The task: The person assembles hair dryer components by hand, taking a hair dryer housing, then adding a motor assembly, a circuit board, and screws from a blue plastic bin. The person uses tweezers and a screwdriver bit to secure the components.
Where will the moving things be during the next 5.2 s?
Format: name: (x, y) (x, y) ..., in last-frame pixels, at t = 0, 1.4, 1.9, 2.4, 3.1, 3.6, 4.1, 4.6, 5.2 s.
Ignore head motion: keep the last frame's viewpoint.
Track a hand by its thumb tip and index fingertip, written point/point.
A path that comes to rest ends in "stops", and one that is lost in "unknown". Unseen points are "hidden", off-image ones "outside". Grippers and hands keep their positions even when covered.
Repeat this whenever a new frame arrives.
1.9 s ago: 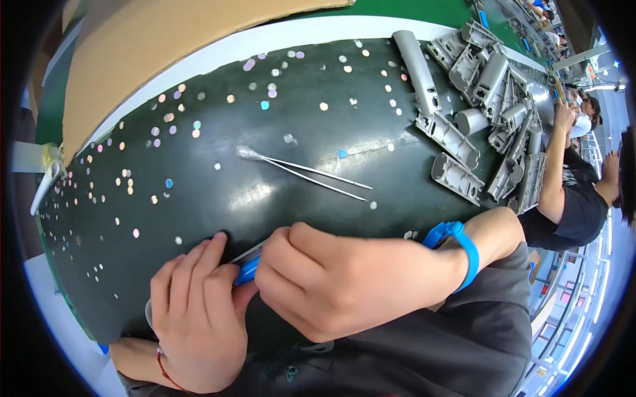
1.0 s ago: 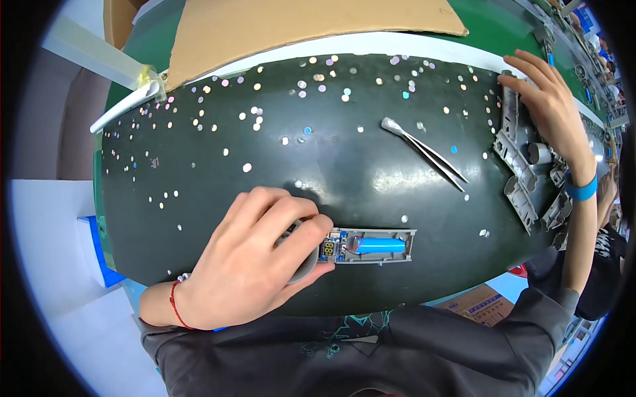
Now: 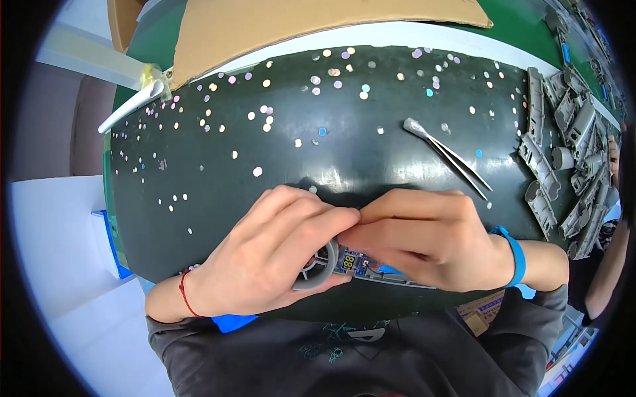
gray hair dryer body with blue battery: (348, 261) (361, 268) (349, 259) (357, 253) (347, 234) (342, 233) (338, 251) outside outside
gray handle cover with display window: (535, 103) (533, 112) (424, 250) (410, 257) (402, 238) (403, 240) (392, 262) outside outside
left hand: (336, 274)/(352, 215) (333, 273)/(340, 249) (351, 260)/(361, 219) (358, 271)/(359, 227) (328, 251)/(359, 216) (350, 261)/(339, 192) (375, 262)/(336, 195) (371, 228)/(358, 145) outside/(237, 390)
right hand: (372, 248)/(349, 241) (558, 113)/(535, 85) (430, 265)/(417, 220) (402, 277)/(391, 228) (410, 277)/(405, 215) (408, 273)/(404, 225) (396, 275)/(397, 236) outside (280, 249)/(250, 220)

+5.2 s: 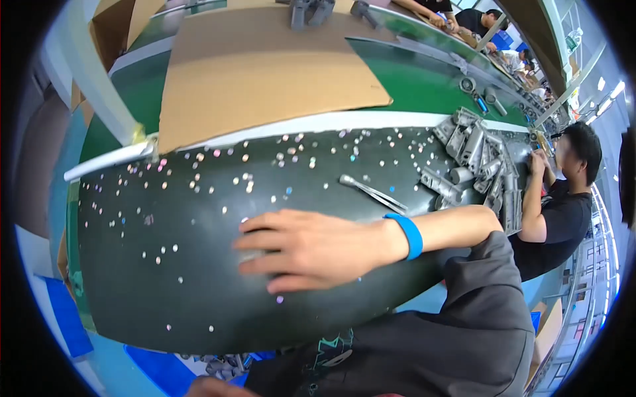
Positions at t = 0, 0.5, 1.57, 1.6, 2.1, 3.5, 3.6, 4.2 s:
small bunch of open gray hair dryer bodies: hidden hidden (194, 320) (194, 320) (198, 324) hidden hidden (141, 289)
left hand: outside outside (211, 316)/(188, 309) (210, 317)/(191, 309) (209, 323)/(195, 315) (166, 322)/(160, 323) (150, 324)/(142, 322) (146, 301)/(132, 284)
right hand: (276, 280)/(248, 260) (296, 328)/(256, 306) (247, 332)/(229, 349) (267, 329)/(256, 350) (246, 343)/(223, 340) (181, 352)/(164, 341) (177, 348)/(159, 341) (389, 79)/(389, 69)

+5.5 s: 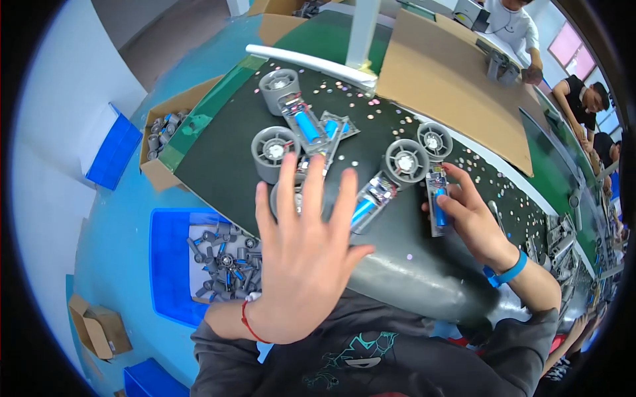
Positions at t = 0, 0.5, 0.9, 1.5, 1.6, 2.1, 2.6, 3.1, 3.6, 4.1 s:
large bunch of open gray hair dryer bodies: hidden hidden (265, 291) (265, 291) (265, 291) (270, 285) (266, 292) (275, 281) (263, 284) (214, 302)
left hand: (360, 248)/(348, 174) (253, 261)/(243, 246) (255, 298)/(249, 309) (256, 312)/(265, 315) (260, 313)/(272, 313) (263, 310)/(274, 303) (264, 313)/(276, 304) (262, 310)/(272, 301) (262, 299)/(270, 290) (217, 318)/(221, 306)
right hand: (440, 198)/(439, 167) (380, 359)/(368, 353) (252, 267)/(255, 263) (273, 258)/(284, 249) (273, 259)/(286, 251) (278, 259)/(288, 253) (260, 273)/(276, 270) (270, 278)/(282, 284) (268, 285)/(274, 283) (221, 304)/(222, 301)

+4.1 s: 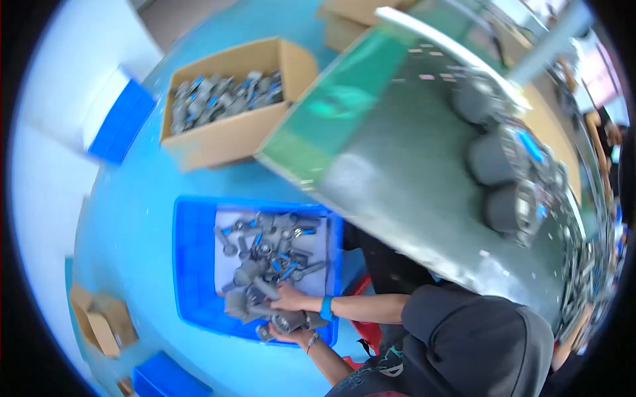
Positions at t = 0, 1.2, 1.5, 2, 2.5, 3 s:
large bunch of open gray hair dryer bodies: (266, 306) (533, 209) (507, 199) (487, 185) (471, 168) (459, 169)
gray hair dryer body with blue battery: hidden (574, 225) (564, 202) (575, 192) (577, 194) (549, 273)
left hand: (267, 322)/(270, 306) (562, 206)/(551, 194) (542, 217)/(526, 184) (533, 203)/(516, 182) (526, 177)/(508, 150) (548, 312)/(560, 289)
right hand: (273, 306)/(270, 300) (568, 226)/(557, 213) (563, 219)/(547, 213) (574, 220)/(567, 208) (573, 212)/(569, 204) (555, 287)/(568, 266)

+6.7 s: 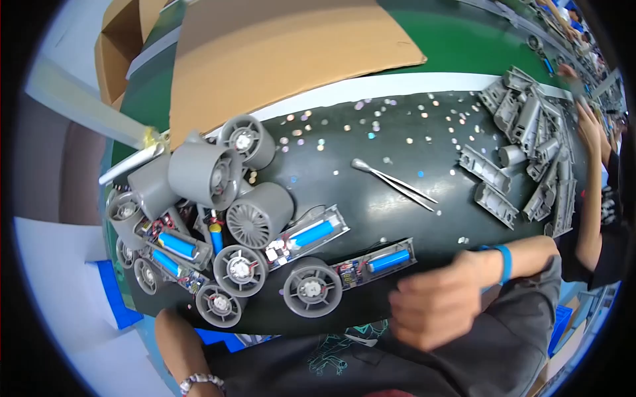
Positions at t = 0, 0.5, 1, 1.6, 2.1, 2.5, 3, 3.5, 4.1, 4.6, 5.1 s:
gray hair dryer body with blue battery: (347, 276) (330, 282) (331, 281) (338, 281) (338, 286) (334, 295) (339, 285) (338, 281) (317, 267) (311, 258) (333, 271)
pile of gray handle covers: (532, 139) (532, 139) (532, 139) (532, 139) (532, 139) (532, 139) (532, 139) (532, 139) (532, 139) (524, 132) (517, 133)
right hand: (406, 335)/(393, 338) (359, 283)/(323, 266) (355, 287)/(329, 264) (382, 286)/(376, 278) (391, 279)/(391, 267) (393, 292)/(393, 280) (400, 286)/(397, 268) (387, 279)/(381, 264) (563, 228)/(570, 226) (542, 154)/(558, 160) (532, 222)/(542, 196)

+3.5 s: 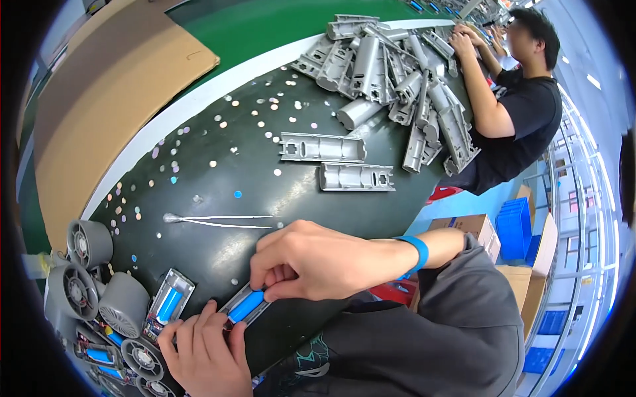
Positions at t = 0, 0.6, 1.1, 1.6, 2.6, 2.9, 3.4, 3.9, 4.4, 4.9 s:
gray hair dryer body with blue battery: (225, 320) (202, 313) (191, 307) (217, 311) (228, 313) (230, 314) (229, 319) (227, 322) stops
pile of gray handle covers: (393, 84) (393, 84) (381, 78) (372, 83) stops
gray handle cover: hidden hidden hidden hidden (269, 78) (244, 79) stops
left hand: (236, 322)/(221, 312) (207, 317)/(196, 305) (198, 303)/(181, 296) (222, 316)/(210, 304) (249, 313)/(226, 302) (247, 313)/(225, 310) (252, 318)/(228, 311) (253, 320)/(229, 312) (244, 339)/(214, 325) (237, 332)/(200, 323)
right hand: (274, 298)/(261, 286) (472, 153)/(481, 146) (411, 92)/(437, 91) (408, 174)/(405, 139) (274, 66)/(272, 65) (288, 285)/(247, 246) (286, 294)/(244, 284) (287, 284)/(244, 287) (286, 283)/(240, 287) (292, 272)/(243, 288)

